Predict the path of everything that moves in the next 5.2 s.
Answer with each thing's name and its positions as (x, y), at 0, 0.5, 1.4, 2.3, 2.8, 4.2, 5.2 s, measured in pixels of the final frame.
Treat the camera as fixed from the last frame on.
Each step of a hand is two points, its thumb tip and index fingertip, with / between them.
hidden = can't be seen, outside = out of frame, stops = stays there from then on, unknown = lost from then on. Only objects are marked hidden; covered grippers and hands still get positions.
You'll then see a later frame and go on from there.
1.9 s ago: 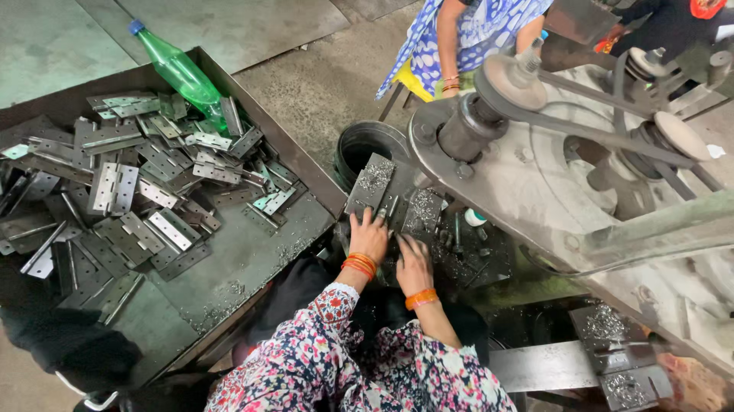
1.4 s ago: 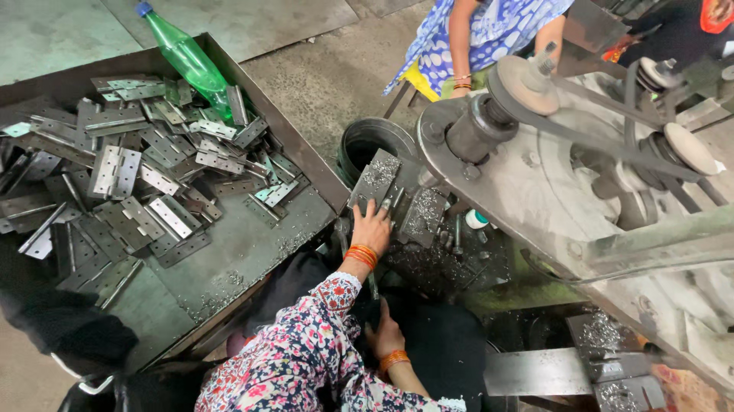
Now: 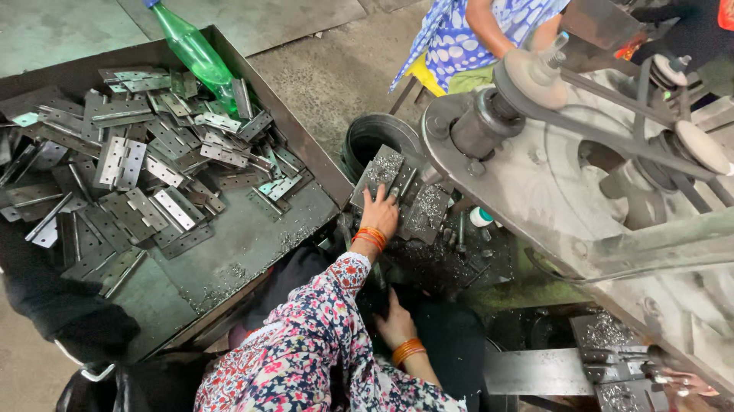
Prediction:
steel butt hinge: (267, 203) (267, 203) (250, 226) (295, 220) (386, 210) (384, 212) (386, 201)
bent metal lever with black grip: (381, 280) (371, 287) (378, 270) (379, 272) (383, 272) (369, 292) (382, 280)
left hand: (396, 210)/(394, 204) (393, 203)/(393, 197) (271, 248)/(268, 245) (295, 227)/(290, 201) (384, 228)/(385, 216) (387, 228)/(385, 220) (390, 215)/(390, 210)
right hand: (375, 315)/(393, 283) (379, 323)/(396, 296) (385, 305)/(396, 277) (383, 308)/(394, 279) (383, 306)/(395, 277) (360, 329)/(380, 301) (380, 316)/(396, 287)

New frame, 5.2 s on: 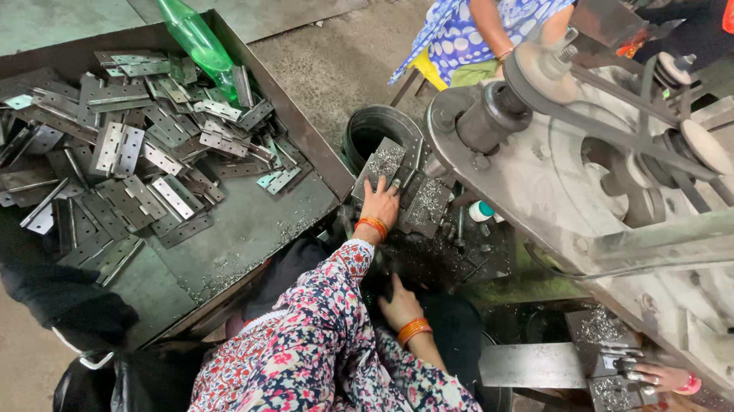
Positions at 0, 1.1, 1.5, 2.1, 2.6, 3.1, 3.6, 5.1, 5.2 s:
steel butt hinge: (392, 187) (395, 180) (399, 169) (380, 206) (380, 204) (374, 173) (393, 193) stops
bent metal lever with black grip: (384, 265) (383, 263) (383, 260) (382, 256) (381, 252) (408, 210) (385, 262) (378, 272) (381, 272)
left hand: (395, 201)/(394, 196) (397, 195)/(395, 190) (400, 185)/(399, 179) (382, 225)/(379, 218) (378, 215)/(381, 205) (381, 196)/(380, 179) (396, 211)/(393, 208) (396, 219)/(392, 215) (395, 217)/(392, 215)
right hand: (381, 300)/(398, 273) (380, 295)/(395, 272) (385, 290)/(401, 270) (381, 285)/(395, 261) (387, 266)/(400, 250) (423, 224)/(428, 215) (384, 292)/(402, 266) (371, 306)/(387, 278) (373, 305)/(390, 276)

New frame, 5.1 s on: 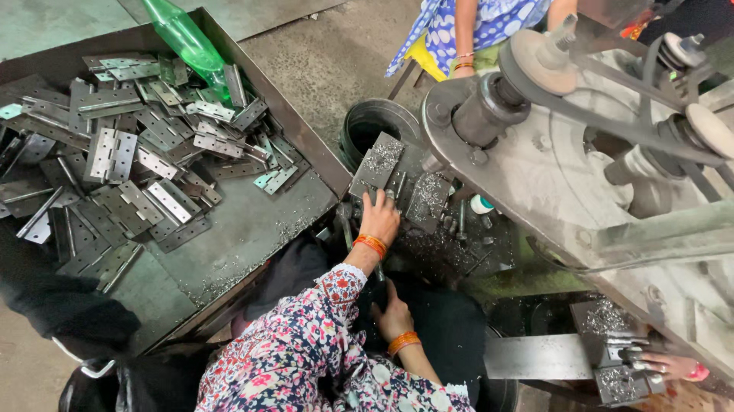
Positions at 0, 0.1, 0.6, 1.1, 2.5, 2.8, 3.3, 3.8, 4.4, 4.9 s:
steel butt hinge: (389, 197) (389, 197) (389, 199) (391, 191) (401, 175) (347, 166) hidden hidden hidden hidden
shiny steel butt hinge: (276, 180) (276, 180) (276, 180) (276, 180) (276, 180) (276, 180) (272, 185) (255, 215) (235, 231) (241, 225)
steel butt hinge: (262, 154) (262, 154) (262, 154) (262, 154) (262, 154) (262, 154) (265, 158) (265, 190) (253, 221) (253, 221)
dark folded steel hinge: (282, 152) (282, 152) (282, 152) (282, 152) (282, 152) (282, 152) (285, 153) (285, 207) (277, 238) (277, 238)
bent metal lever with black grip: (380, 272) (382, 273) (378, 276) (378, 276) (383, 277) (385, 267) (383, 263) (380, 258) stops
left hand: (395, 219)/(391, 216) (394, 218)/(391, 215) (392, 216)/(390, 209) (392, 207)/(391, 204) (405, 194)/(403, 192) (353, 186)/(351, 166) (304, 179)/(303, 169) (288, 232)/(291, 209) (256, 245)/(238, 222) (254, 237)/(238, 217)
right hand: (373, 307)/(389, 279) (376, 306)/(392, 276) (371, 311)/(389, 284) (373, 313)/(389, 284) (381, 305)/(396, 280) (383, 302)/(398, 276) (384, 302)/(398, 270) (384, 298)/(397, 268) stops

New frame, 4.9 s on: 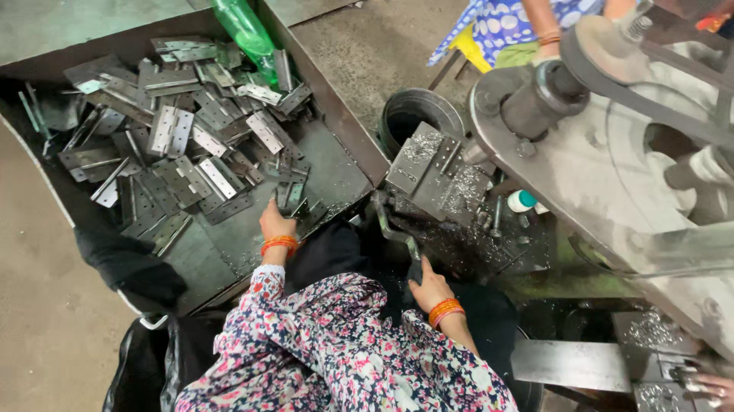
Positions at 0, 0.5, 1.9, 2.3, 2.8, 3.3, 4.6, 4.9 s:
shiny steel butt hinge: (279, 204) (441, 195) (429, 178) (431, 173) (432, 169) (431, 169) (436, 161) (440, 161)
bent metal lever with black grip: (411, 244) (415, 251) (411, 259) (407, 261) (406, 261) (413, 255) (404, 263) (410, 261)
left hand: (290, 216)/(277, 196) (429, 217)/(439, 197) (428, 199)/(429, 191) (429, 193)/(430, 188) (433, 183)/(431, 181) (432, 184)/(430, 182) (436, 180)/(437, 172) (440, 180)/(439, 174)
right hand: (410, 282)/(426, 253) (411, 283)/(427, 255) (402, 294)/(422, 268) (398, 294)/(416, 272) (408, 295)/(418, 271) (412, 287)/(428, 263) (406, 292)/(423, 271) (405, 291)/(423, 272)

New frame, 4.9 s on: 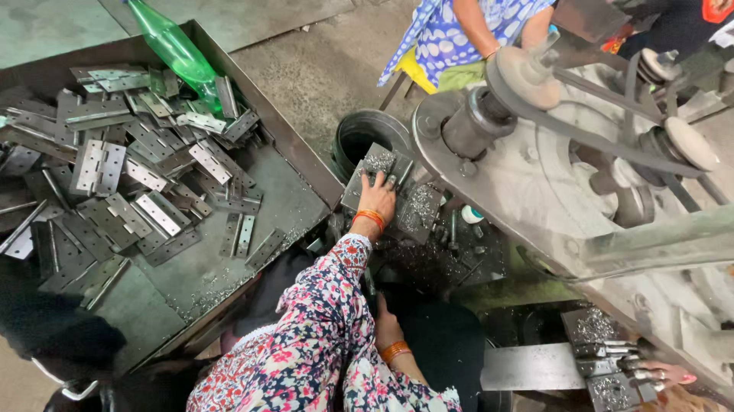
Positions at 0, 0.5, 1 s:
shiny steel butt hinge: (389, 182) (365, 226) (373, 226)
bent metal lever with black grip: (369, 282) (370, 269) (396, 242)
left hand: (391, 199)/(389, 193) (367, 246)/(367, 238) (371, 238)/(373, 227)
right hand: (366, 312)/(383, 291) (369, 303)/(383, 276) (398, 263)/(413, 242)

